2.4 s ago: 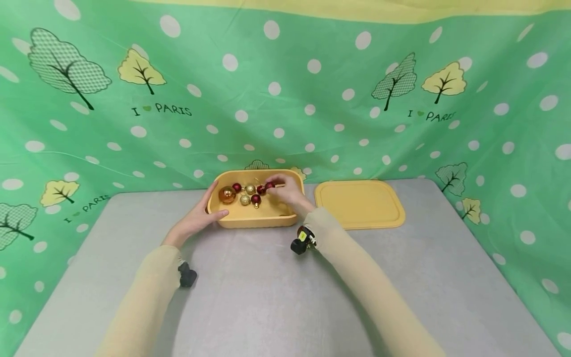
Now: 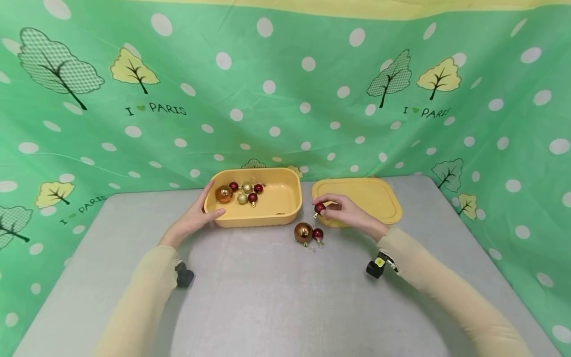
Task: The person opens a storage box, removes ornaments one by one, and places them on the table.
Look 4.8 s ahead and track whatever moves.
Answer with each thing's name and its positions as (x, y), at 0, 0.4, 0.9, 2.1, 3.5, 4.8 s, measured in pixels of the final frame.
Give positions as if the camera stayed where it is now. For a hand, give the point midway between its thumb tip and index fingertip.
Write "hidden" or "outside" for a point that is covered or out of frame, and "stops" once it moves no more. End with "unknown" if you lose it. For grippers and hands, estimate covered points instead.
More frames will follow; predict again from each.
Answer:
small red ornament: (319, 208) (328, 215) (330, 228) (329, 232) stops
right hand: (314, 209) (322, 217) (327, 230) (324, 235) (297, 204) (254, 216)

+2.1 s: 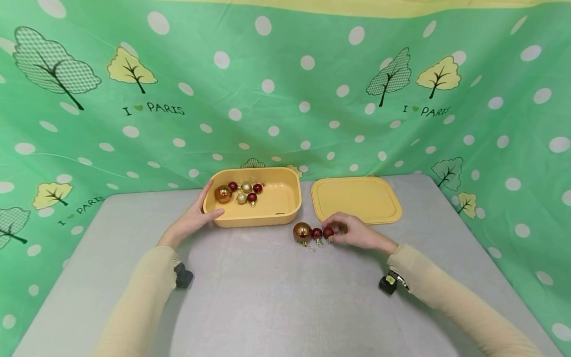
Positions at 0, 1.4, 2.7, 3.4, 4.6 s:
right hand: (324, 235) (297, 204) (253, 216) (253, 218) (252, 205)

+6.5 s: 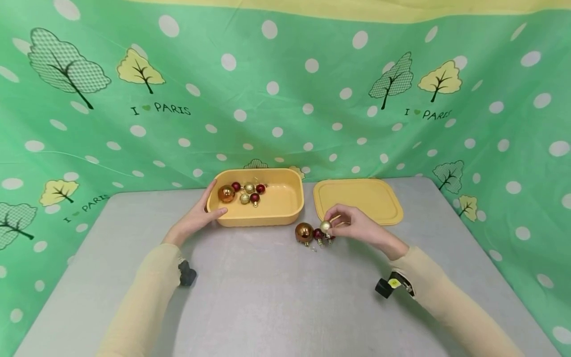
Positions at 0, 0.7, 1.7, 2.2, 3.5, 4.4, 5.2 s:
small gold ornament: (326, 227) (338, 229) (339, 232) stops
right hand: (324, 229) (338, 231) (337, 235) (338, 227) (292, 204) (266, 200) (247, 203)

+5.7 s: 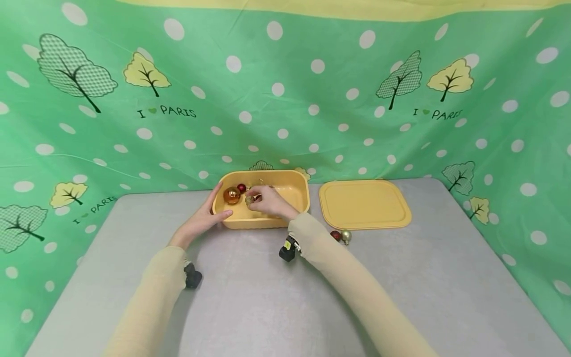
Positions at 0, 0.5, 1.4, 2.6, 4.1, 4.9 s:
small gold ornament: (249, 200) (249, 199) (245, 206) (271, 200) (323, 200) (346, 208)
right hand: (242, 202) (241, 200) (238, 207) (267, 200) (318, 196) (343, 202)

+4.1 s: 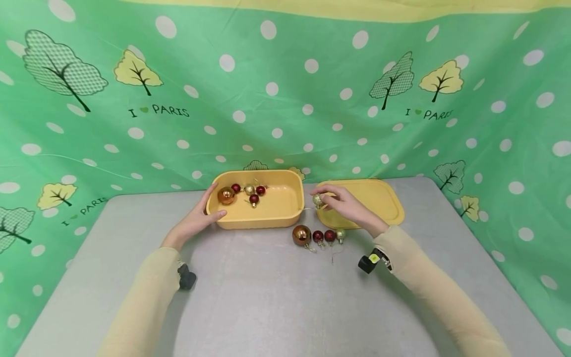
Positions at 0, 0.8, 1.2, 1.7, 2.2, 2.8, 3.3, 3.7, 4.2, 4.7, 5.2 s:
small gold ornament: (318, 199) (340, 207) (346, 212) (351, 219) (349, 223) (351, 230) (348, 233) stops
right hand: (313, 196) (337, 202) (342, 212) (346, 220) (345, 224) (346, 232) (345, 234) (346, 235) (346, 235) (343, 219) (324, 208)

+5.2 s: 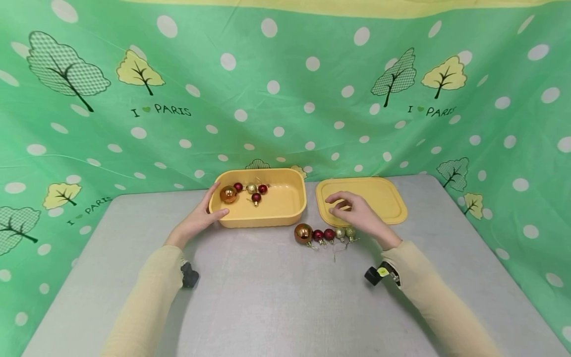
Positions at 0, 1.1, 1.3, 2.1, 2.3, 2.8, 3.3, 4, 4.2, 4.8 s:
large copper ornament: (228, 194) (228, 194) (228, 194) (228, 194) (228, 194) (227, 194) (226, 201) (224, 207) (225, 211) (228, 206)
right hand: (326, 207) (270, 197) (262, 198) (237, 196) (233, 194) (228, 193) (225, 201) (222, 209) (222, 212) (224, 205)

